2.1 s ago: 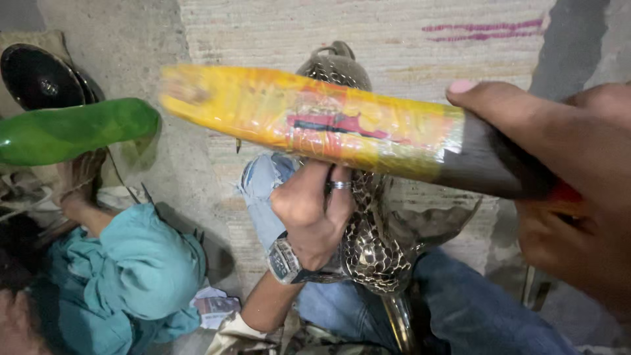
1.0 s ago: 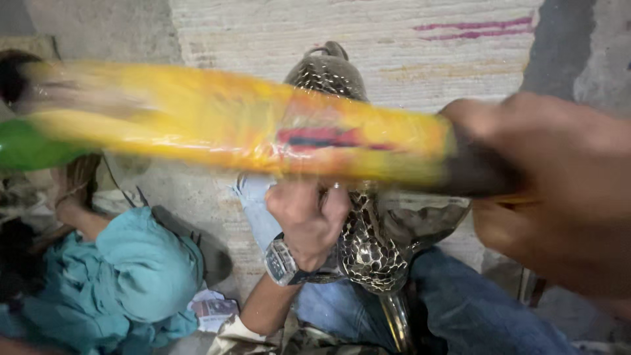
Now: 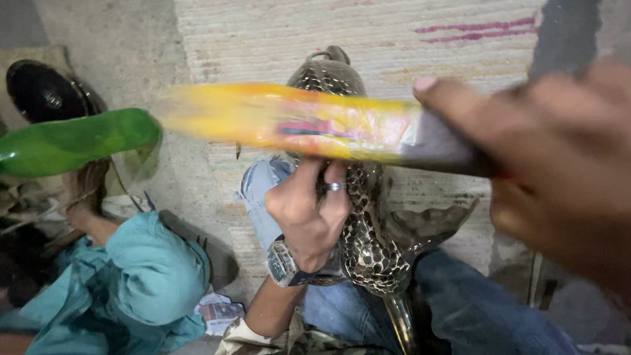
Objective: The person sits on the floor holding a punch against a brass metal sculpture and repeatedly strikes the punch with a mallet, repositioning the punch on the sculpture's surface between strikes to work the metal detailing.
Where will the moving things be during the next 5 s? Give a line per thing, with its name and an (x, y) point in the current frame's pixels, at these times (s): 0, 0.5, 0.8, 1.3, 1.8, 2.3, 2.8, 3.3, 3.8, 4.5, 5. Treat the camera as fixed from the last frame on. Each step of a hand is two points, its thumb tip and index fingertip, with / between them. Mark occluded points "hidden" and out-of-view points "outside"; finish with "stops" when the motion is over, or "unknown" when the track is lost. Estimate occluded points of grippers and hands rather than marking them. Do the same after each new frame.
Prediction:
yellow tape-wrapped wooden mallet: (335, 128) (280, 116) (273, 106) (330, 127) (336, 131) (321, 115) (326, 117) (318, 115) (495, 64) (501, 158) (464, 170)
dark metal punch: (322, 177) (321, 183) (324, 178) (327, 175) (325, 176) (327, 176) (328, 177) (329, 177) (210, 177) (252, 169) (259, 174)
left hand: (332, 168)/(330, 157) (331, 169)/(328, 162) (334, 161)/(334, 152) (336, 168)/(332, 154) (334, 164)/(332, 148) (341, 164)/(336, 152) (339, 164)/(334, 150) (340, 164)/(338, 150) (225, 174)/(209, 166) (271, 170)/(260, 158) (278, 175)/(267, 164)
right hand: (495, 158)/(440, 99) (468, 167)/(403, 89) (456, 162)/(409, 99) (464, 166)/(414, 95) (459, 178)/(429, 110) (471, 169)/(438, 97) (481, 173)/(430, 107) (466, 167)/(434, 106) (490, 179)/(506, 134) (563, 197)/(566, 161) (567, 196)/(542, 169)

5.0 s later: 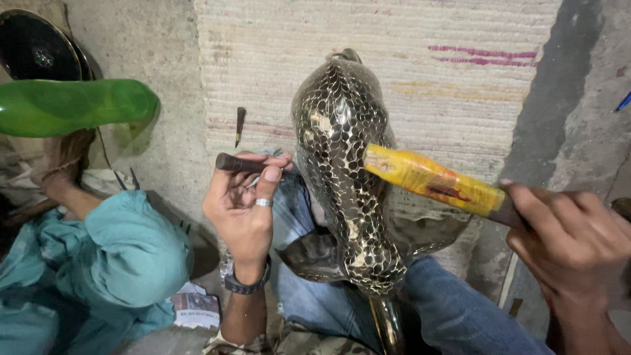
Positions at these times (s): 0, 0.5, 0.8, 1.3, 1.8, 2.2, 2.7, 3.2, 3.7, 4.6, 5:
yellow tape-wrapped wooden mallet: (449, 187) (450, 191) (510, 176) (590, 150) (593, 150) (452, 91) (422, 41) (462, 26) (441, 18) (474, 25) (446, 21)
dark metal punch: (252, 166) (259, 165) (260, 166) (294, 129) (338, 104) (342, 98) (343, 100) (339, 98) (342, 94) (350, 90) (355, 90)
left hand: (272, 169)/(261, 157) (280, 169)/(268, 154) (280, 169)/(270, 155) (324, 139)/(305, 102) (349, 114)/(344, 91) (326, 132)/(338, 87) (343, 123)/(342, 91) (342, 117)/(338, 92) (338, 116)/(340, 87) (342, 116)/(348, 78) (334, 127)/(352, 80)
right hand: (538, 222)/(520, 194) (536, 205)/(522, 198) (544, 201)/(561, 189) (492, 203)/(532, 195) (513, 212)/(536, 207) (536, 157)/(537, 89) (489, 113)/(489, 45) (476, 105)/(474, 31) (466, 86)/(472, 1) (478, 104)/(480, 26) (490, 101)/(502, 45)

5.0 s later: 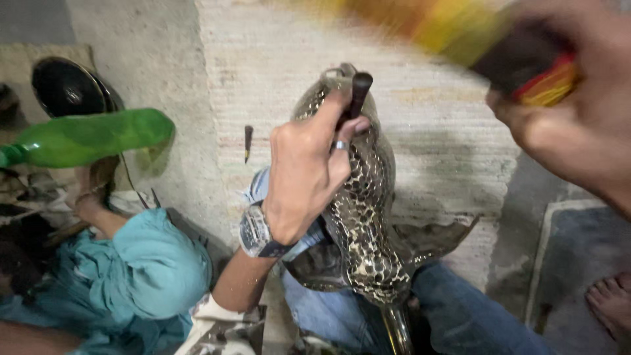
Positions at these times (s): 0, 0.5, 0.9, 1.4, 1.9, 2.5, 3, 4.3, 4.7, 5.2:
yellow tape-wrapped wooden mallet: (444, 25) (424, 49) (431, 52) (481, 35) (498, 36) (450, 59) (511, 45) (566, 76) (592, 74) (503, 93)
dark metal punch: (356, 100) (361, 103) (360, 102) (362, 101) (365, 101) (366, 103) (364, 102) (277, 158) (332, 119) (351, 128)
left hand: (339, 137)/(352, 90) (340, 139)/(353, 100) (342, 135)/(352, 103) (349, 131)/(357, 101) (345, 134)/(358, 100) (343, 137)/(358, 105) (342, 134)/(358, 104) (315, 167)/(303, 135) (349, 129)/(338, 111) (353, 141)/(348, 117)
right hand: (498, 100)/(502, 43) (506, 122)/(494, 57) (513, 124)/(512, 50) (516, 102)/(523, 47) (513, 104)/(540, 55) (526, 140)/(530, 72) (523, 107)/(527, 69) (532, 173)/(558, 159) (547, 177)/(561, 184) (539, 169)/(555, 131)

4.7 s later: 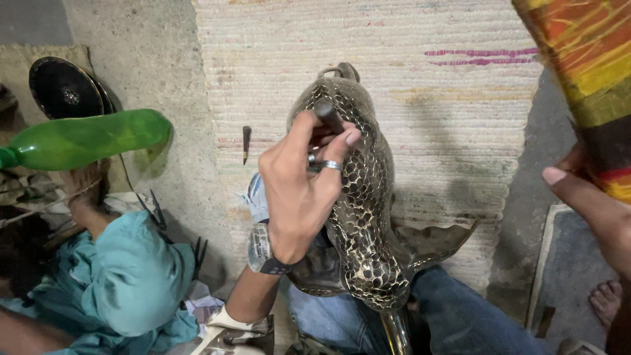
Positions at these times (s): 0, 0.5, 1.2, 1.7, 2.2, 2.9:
yellow tape-wrapped wooden mallet: (596, 74) (506, 94) (390, 71) (384, 90) (411, 64) (410, 88)
dark metal punch: (332, 120) (351, 129) (333, 122) (333, 124) (340, 113) (345, 114)
left hand: (349, 131)/(338, 112) (353, 142)/(348, 118) (338, 139)/(330, 122) (337, 136)/(329, 117) (338, 135)/(336, 113) (331, 140)/(337, 109)
right hand: (550, 178)/(564, 185) (542, 170)/(559, 132) (468, 160)/(473, 76) (484, 145)/(472, 72) (488, 145)/(483, 82) (491, 150)/(476, 91)

